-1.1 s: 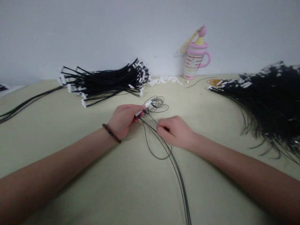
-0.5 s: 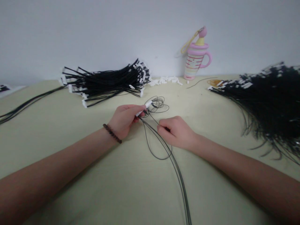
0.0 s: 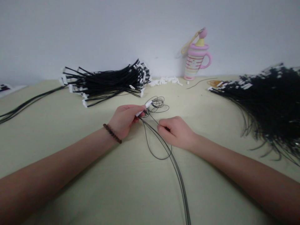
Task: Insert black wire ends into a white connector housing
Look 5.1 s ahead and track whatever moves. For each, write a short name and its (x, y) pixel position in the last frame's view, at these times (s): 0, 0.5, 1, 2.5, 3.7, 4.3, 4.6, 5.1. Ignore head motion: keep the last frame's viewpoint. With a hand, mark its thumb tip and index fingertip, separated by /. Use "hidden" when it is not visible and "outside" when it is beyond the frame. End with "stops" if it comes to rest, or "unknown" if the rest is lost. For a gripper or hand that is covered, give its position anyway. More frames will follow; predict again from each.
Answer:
white connector housing with looped black wires: (148, 106) (148, 106) (152, 109) (154, 110) (161, 124) (156, 116) (156, 115) (154, 113)
left hand: (148, 107)/(147, 110) (148, 107)/(147, 111) (152, 109)/(151, 114) (154, 112)/(155, 115) (158, 123)/(157, 129) (156, 117)/(155, 121) (155, 116)/(154, 121) (152, 114)/(152, 119)
right hand: (159, 127)/(167, 134) (159, 127)/(167, 133) (158, 121)/(155, 121) (159, 120)/(157, 123) (179, 105)/(178, 94) (152, 131)/(154, 138) (155, 132)/(153, 135) (210, 75)/(207, 76)

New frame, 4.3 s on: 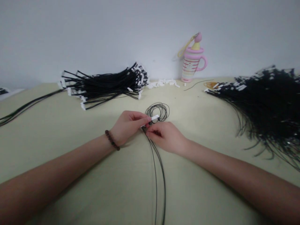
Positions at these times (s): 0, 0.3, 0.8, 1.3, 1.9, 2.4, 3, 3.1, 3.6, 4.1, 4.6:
white connector housing with looped black wires: (154, 118) (153, 117) (152, 115) (147, 110) (147, 109) (146, 109) (147, 109) (147, 109) (146, 109) (150, 112) (155, 117)
left hand: (153, 119)/(152, 123) (152, 118)/(152, 123) (150, 116)/(149, 121) (146, 111)/(145, 114) (146, 110)/(144, 113) (146, 110)/(144, 112) (146, 110)/(144, 113) (146, 110)/(144, 113) (146, 110)/(144, 113) (149, 112)/(148, 117) (153, 119)/(153, 124)
right hand: (149, 133)/(152, 140) (152, 133)/(151, 136) (205, 78)/(202, 78) (165, 118)/(169, 124) (159, 128)/(164, 133) (159, 128)/(165, 133) (159, 129)/(165, 133) (159, 129)/(165, 134) (160, 128)/(165, 132) (156, 128)/(161, 132) (156, 127)/(159, 131)

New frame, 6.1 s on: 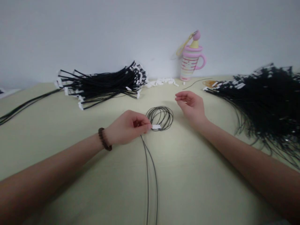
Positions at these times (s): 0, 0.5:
white connector housing with looped black wires: (155, 126) (153, 118)
left hand: (153, 127)/(152, 132) (149, 118)/(150, 123)
right hand: (176, 102)/(174, 97) (152, 130)/(150, 131)

